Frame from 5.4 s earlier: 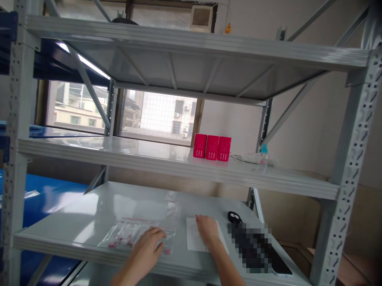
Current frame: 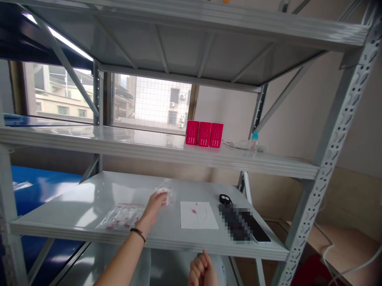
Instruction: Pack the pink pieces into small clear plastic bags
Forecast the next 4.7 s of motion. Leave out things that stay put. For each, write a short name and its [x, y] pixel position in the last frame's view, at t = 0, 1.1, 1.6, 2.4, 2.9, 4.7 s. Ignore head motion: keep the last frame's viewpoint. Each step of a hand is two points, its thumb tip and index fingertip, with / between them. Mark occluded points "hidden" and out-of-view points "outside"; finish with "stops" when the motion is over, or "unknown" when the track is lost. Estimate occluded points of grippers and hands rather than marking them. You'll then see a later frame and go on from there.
small clear plastic bag: hidden [148, 217] [149, 211] [173, 257] [168, 267] [165, 255]
left hand: [170, 193]/[167, 196] [140, 213]/[143, 213] [144, 210]/[147, 214] [173, 260]/[174, 264] [168, 258]/[168, 273] [165, 250]/[172, 247]
right hand: [209, 244]/[210, 264] [195, 203]/[195, 207] [195, 196]/[193, 198] [170, 260]/[172, 272] [168, 266]/[168, 279] [165, 263]/[164, 254]

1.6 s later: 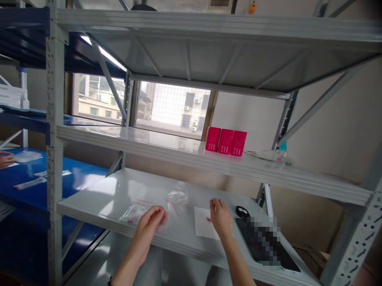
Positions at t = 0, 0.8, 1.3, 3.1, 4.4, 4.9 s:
small clear plastic bag: [167, 212] [189, 263] [183, 273] [180, 259] [182, 262] [179, 235]
left hand: [163, 210]/[165, 215] [190, 266]/[190, 271] [183, 263]/[183, 279] [181, 254]/[187, 252] [194, 267]/[187, 249] [184, 231]/[183, 232]
right hand: [211, 203]/[208, 205] [187, 265]/[187, 278] [183, 271]/[183, 285] [181, 268]/[179, 258] [194, 271]/[174, 265] unknown

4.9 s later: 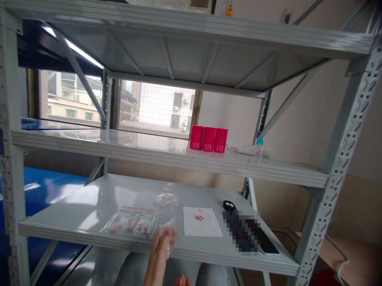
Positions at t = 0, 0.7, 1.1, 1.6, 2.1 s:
small clear plastic bag: [167, 237] [163, 199] stops
small clear plastic bag: [145, 226] [145, 226] [145, 226] [148, 225] [167, 245]
left hand: [171, 232]/[171, 233] [154, 197]/[156, 195] [151, 225]/[152, 224] [148, 208]/[150, 207] [160, 234]/[161, 232]

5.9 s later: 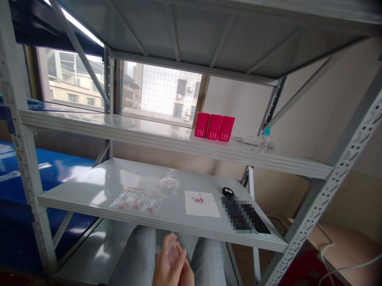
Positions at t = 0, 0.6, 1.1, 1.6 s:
small clear plastic bag: [173, 252] [166, 226] [153, 181] [153, 181]
left hand: [185, 248]/[181, 241] [172, 219]/[172, 219] [152, 177]/[151, 172] [160, 221]/[161, 213]
right hand: [181, 247]/[171, 248] [194, 240]/[194, 261] [204, 187]/[203, 195] [202, 191]/[201, 195]

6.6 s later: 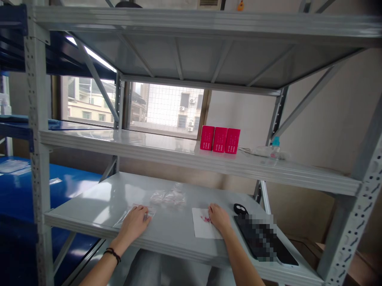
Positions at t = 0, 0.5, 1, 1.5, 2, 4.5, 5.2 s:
small clear plastic bag: [147, 214] [144, 215] [145, 217] [177, 264] [188, 260] [165, 236] [168, 198]
left hand: [149, 215]/[148, 215] [145, 215]/[147, 215] [148, 205]/[148, 210] [171, 252]/[171, 260] [189, 266]/[190, 272] [174, 228]/[172, 224] [147, 207]/[148, 208]
right hand: [210, 206]/[210, 211] [217, 198]/[217, 205] [210, 229]/[207, 229] [188, 264]/[184, 271] [182, 266]/[185, 278] [205, 277]/outside [211, 205]/[211, 211]

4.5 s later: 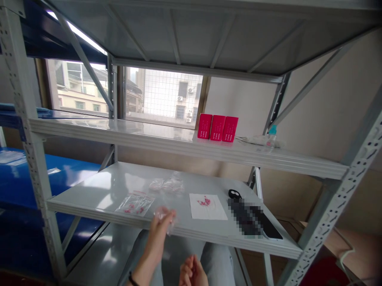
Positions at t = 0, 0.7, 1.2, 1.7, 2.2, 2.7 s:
small clear plastic bag: [164, 218] [166, 185] hidden hidden hidden hidden
small clear plastic bag: [142, 206] [142, 206] [142, 202] [162, 200] [184, 226] [186, 238]
left hand: [172, 211]/[170, 208] [146, 194]/[147, 194] [147, 202]/[149, 207] [160, 199]/[161, 197] [179, 226]/[178, 227] [183, 241]/[184, 253]
right hand: [200, 251]/[196, 263] [207, 191]/[207, 196] [208, 192]/[208, 197] [197, 192]/[194, 188] [192, 227]/[192, 235] unknown

